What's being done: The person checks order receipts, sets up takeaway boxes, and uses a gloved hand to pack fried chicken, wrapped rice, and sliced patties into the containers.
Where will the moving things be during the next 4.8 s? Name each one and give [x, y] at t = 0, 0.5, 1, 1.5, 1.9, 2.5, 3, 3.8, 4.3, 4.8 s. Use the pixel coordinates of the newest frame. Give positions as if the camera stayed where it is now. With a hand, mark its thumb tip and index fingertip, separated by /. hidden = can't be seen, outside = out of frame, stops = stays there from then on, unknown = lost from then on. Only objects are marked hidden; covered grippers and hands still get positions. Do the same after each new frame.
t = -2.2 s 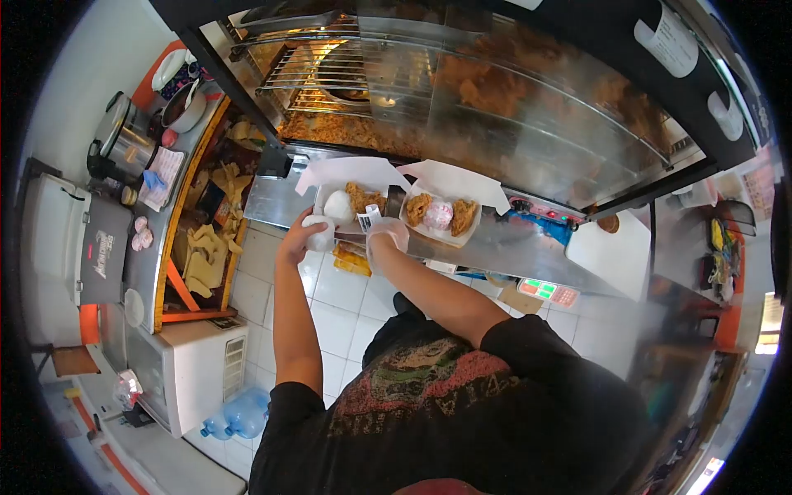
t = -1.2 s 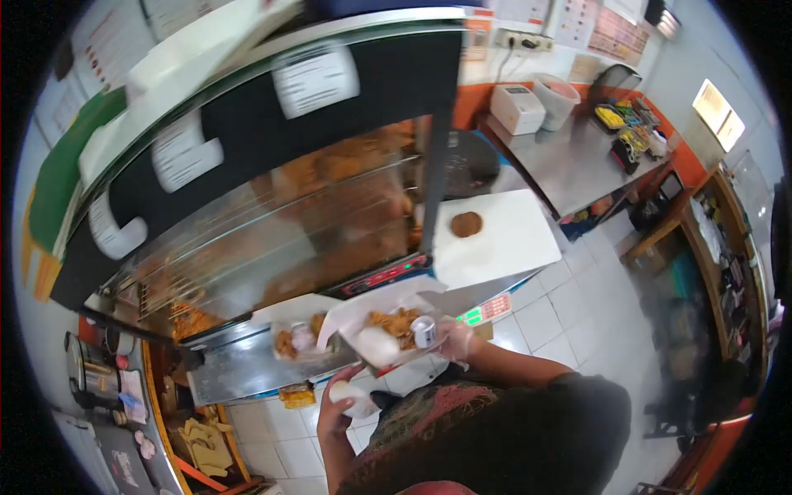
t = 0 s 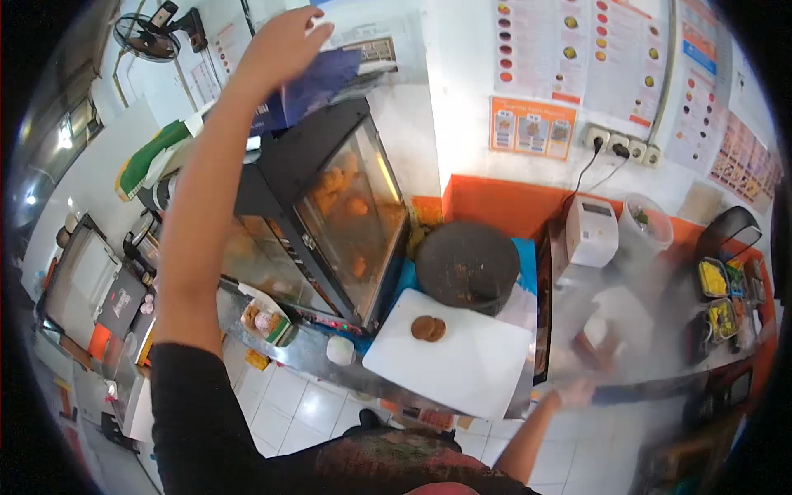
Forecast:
blue takeaway box with white interior: [316, 84] [290, 182] [276, 313] [282, 424] [223, 475] [191, 453] [296, 423] outside outside [304, 419]

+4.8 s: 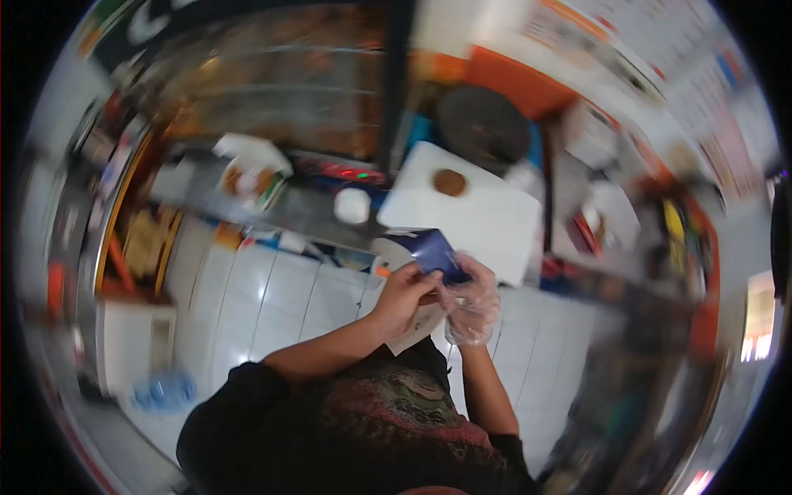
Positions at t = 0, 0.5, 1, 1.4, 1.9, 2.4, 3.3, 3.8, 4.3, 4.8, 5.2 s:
yellow-green takeaway box with chicken and pink-wrapped rice: [251, 176] [251, 176] [251, 176] [251, 176] [251, 176] [249, 185] [224, 204] [212, 235] [354, 264] [544, 223] [591, 218]
white wrapped rice portion: [353, 205] [353, 205] [351, 203] [324, 215] [304, 206] stops
blue takeaway box with white interior: [417, 275] [347, 292] [281, 226] [317, 209] [310, 192] stops
long order receipt: [140, 26] [140, 26] [140, 26] [140, 26] [140, 26] [140, 26] [167, 64] [211, 105] [431, 178] [495, 237] [564, 201]
left hand: [434, 271]/[437, 273] [337, 251]/[342, 240] [250, 244]/[251, 234] [284, 225]/[280, 200] [248, 203]/[247, 197] [219, 192]/[223, 195] [211, 230]/[216, 212] [204, 267]/[206, 251] [321, 303]/[325, 273] [497, 244]/[504, 233] [562, 232]/[563, 220]
right hand: [438, 290]/[453, 270] [363, 256]/[360, 236] [344, 206]/[362, 199] [313, 216]/[332, 203] [313, 209]/[321, 203] [239, 133]/[246, 127] [143, 64]/[150, 64] [176, 97]/[181, 98] [492, 183]/[474, 183] [559, 249]/[552, 237] [630, 220]/[628, 219]

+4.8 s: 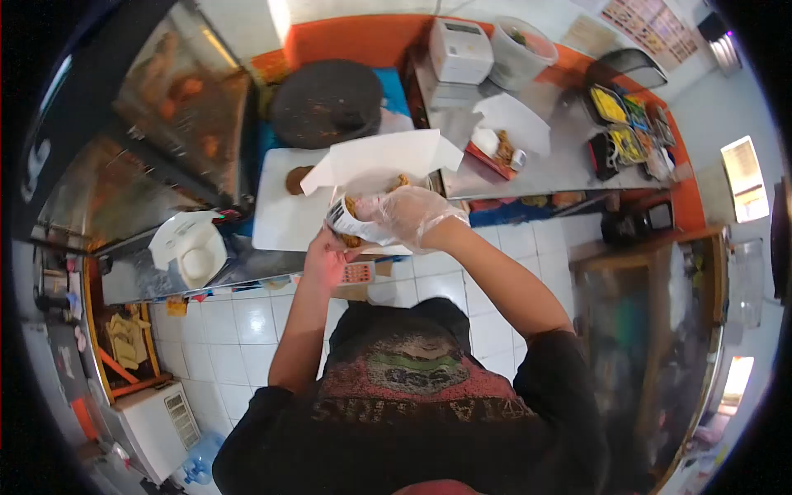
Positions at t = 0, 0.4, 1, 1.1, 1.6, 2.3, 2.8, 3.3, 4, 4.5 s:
red takeaway box with chicken and white rice: [505, 141] [505, 141] [519, 143] [530, 138] [551, 111] hidden hidden hidden hidden hidden
yellow-green takeaway box with chicken and pink-wrapped rice: [377, 192] [463, 151] [464, 122] [471, 121] [504, 101] hidden hidden hidden hidden hidden
long order receipt: [353, 220] [441, 139] [441, 139] [441, 139] [441, 139] hidden hidden hidden hidden hidden
left hand: [334, 239]/[345, 220] [431, 181]/[434, 166] [437, 146]/[434, 138] [446, 141]/[445, 136] [476, 153]/[468, 148] outside unknown
right hand: [379, 227]/[372, 214] [516, 133]/[517, 132] [536, 162]/[539, 162] [546, 159]/[547, 160] [525, 156]/[524, 154] [238, 326]/[236, 321] [135, 355]/[133, 353] [94, 380]/[94, 378] unknown

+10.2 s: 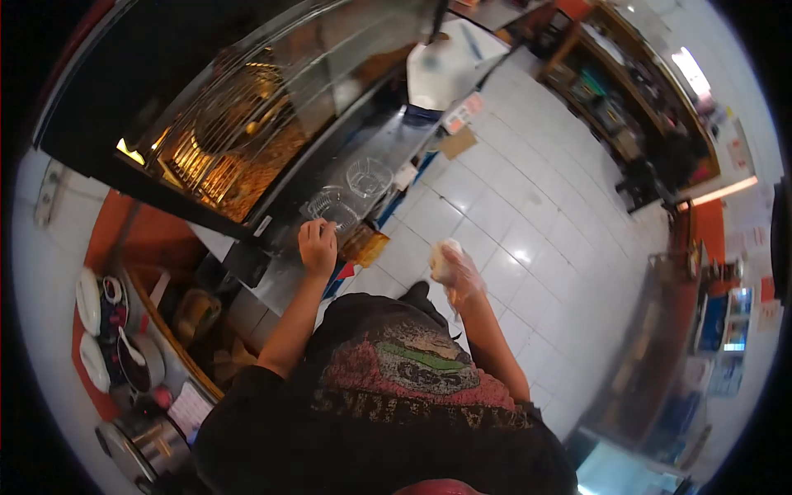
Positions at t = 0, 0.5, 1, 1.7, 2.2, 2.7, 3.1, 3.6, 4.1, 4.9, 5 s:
white wrapped rice portion: [445, 256] [331, 187] [340, 181] [363, 146] [360, 156] [355, 170] [369, 168] [441, 137] [395, 140] [427, 71] [427, 71]
clear plastic clamshell container: [348, 196] [352, 171] [352, 165] [359, 153] [356, 163] [352, 176] [365, 174] [438, 143] [392, 142] [408, 84] [408, 84]
left hand: [332, 232]/[335, 224] [333, 222]/[330, 215] [344, 216]/[341, 213] [376, 158]/[360, 145] [362, 175]/[354, 159] [357, 195]/[350, 197] [369, 191]/[363, 191] [433, 161]/[424, 155] [407, 153]/[402, 154] [441, 76]/[433, 76] [459, 56]/[453, 50]
right hand: [446, 249]/[442, 245] [333, 202]/[332, 178] [348, 191]/[338, 184] [377, 140]/[377, 151] [354, 146]/[362, 154] [369, 161]/[374, 168] [384, 166]/[385, 173] [459, 143]/[454, 146] [515, 96]/[512, 98] [486, 47]/[490, 45] [480, 43]/[485, 44]

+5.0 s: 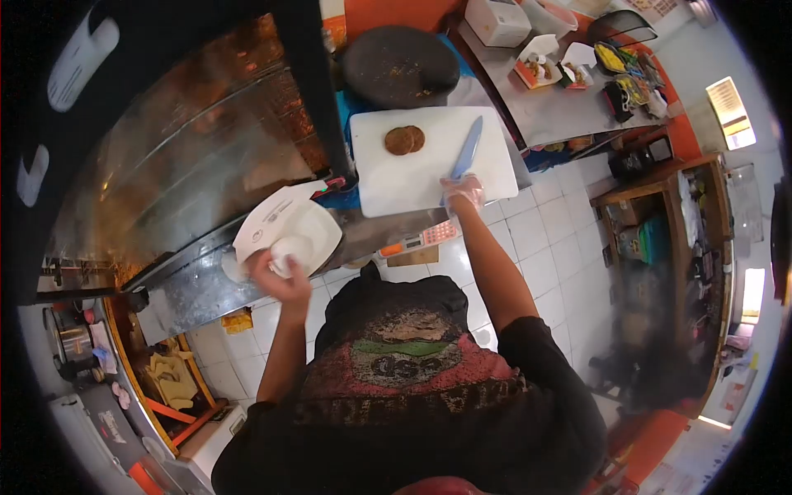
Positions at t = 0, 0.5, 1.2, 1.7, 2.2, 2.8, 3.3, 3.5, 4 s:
blue kitchen knife: [467, 155] [453, 154] [447, 148] [456, 161] [437, 148] [432, 160] [438, 151] [444, 164] [439, 166]
stacked round brown patties: [403, 140] [409, 138] [422, 137] [427, 154] stops
left hand: [288, 257]/[269, 253] [416, 150]/[394, 114] [432, 150]/[417, 109] [430, 175]/[410, 141] [418, 153]/[412, 127] [406, 155]/[413, 129] [403, 147]/[411, 120] [404, 161]/[411, 132] [402, 165]/[409, 135]
right hand: [454, 179]/[467, 181] [476, 177]/[474, 177] [477, 160]/[477, 168] [487, 169]/[488, 177] [475, 160]/[476, 172] [461, 173]/[468, 178] [464, 157]/[472, 166] [466, 170]/[473, 176] [460, 171]/[471, 179]

